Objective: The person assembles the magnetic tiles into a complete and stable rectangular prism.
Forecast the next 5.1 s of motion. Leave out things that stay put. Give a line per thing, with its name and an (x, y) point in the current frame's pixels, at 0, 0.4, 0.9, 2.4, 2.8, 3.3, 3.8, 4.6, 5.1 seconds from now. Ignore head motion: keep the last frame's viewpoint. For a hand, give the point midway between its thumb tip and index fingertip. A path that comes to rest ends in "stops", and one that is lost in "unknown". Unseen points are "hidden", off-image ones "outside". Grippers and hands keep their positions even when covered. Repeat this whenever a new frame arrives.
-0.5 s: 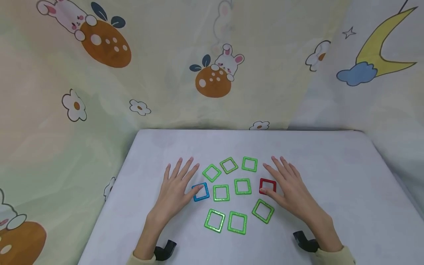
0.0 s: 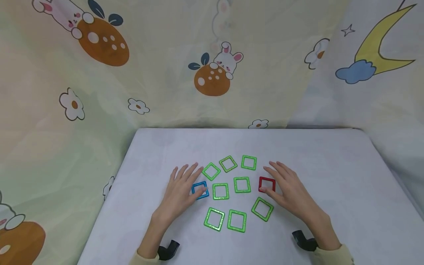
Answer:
left hand: (206, 181) (217, 191) (226, 193) (226, 193) (226, 193) (227, 192) (230, 190) stops
right hand: (266, 181) (265, 183) (264, 186) (242, 186) stops

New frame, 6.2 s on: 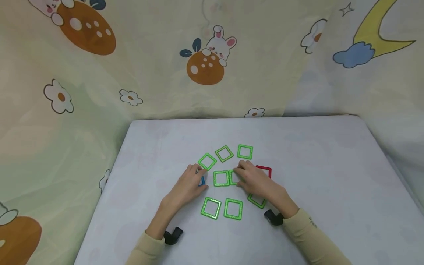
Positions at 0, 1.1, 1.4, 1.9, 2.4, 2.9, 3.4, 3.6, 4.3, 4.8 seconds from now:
blue square magnetic tile: (200, 180) (199, 180) (199, 180) (201, 179) (204, 177) (211, 176) (213, 176) stops

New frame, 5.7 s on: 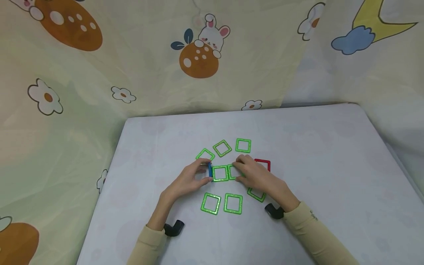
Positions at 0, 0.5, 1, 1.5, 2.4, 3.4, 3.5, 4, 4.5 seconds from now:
right hand: (235, 173) (235, 173) (237, 173) (246, 169) (262, 167) (262, 168) (262, 168) (263, 169) (266, 174)

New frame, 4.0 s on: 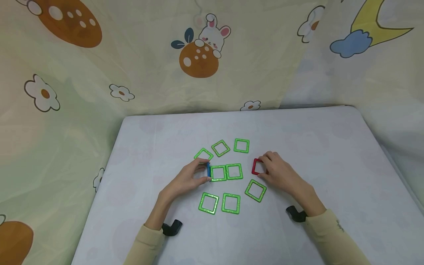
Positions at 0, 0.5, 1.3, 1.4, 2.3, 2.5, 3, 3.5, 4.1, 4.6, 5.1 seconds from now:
red square magnetic tile: (259, 167) (259, 169) (257, 166) (255, 166) (240, 169) (235, 170) (228, 175) (225, 177) (224, 182) (224, 182) (221, 179)
right hand: (262, 169) (264, 175) (257, 166) (256, 166) (241, 168) (236, 171) (227, 176) (224, 179) (224, 183) (224, 184) (225, 180)

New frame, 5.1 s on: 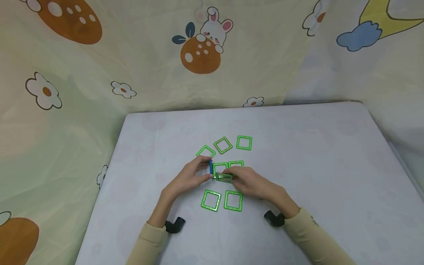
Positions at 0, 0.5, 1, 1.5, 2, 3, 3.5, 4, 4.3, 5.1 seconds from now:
right hand: (228, 178) (226, 178) (225, 178) (225, 178) (225, 178) (244, 179) (257, 184) (260, 190) (261, 190) (261, 185)

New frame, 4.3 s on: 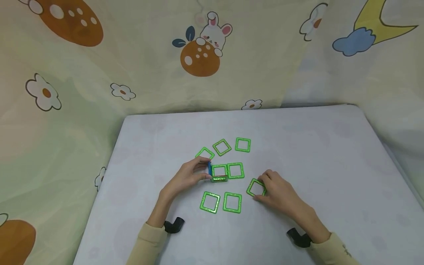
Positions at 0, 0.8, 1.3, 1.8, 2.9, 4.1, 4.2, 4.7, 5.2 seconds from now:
green square magnetic tile with red back: (256, 188) (255, 185) (251, 184) (248, 182) (237, 177) stops
right hand: (259, 192) (260, 186) (259, 185) (256, 183) (244, 177) (244, 178) (244, 178) (246, 178) (250, 180)

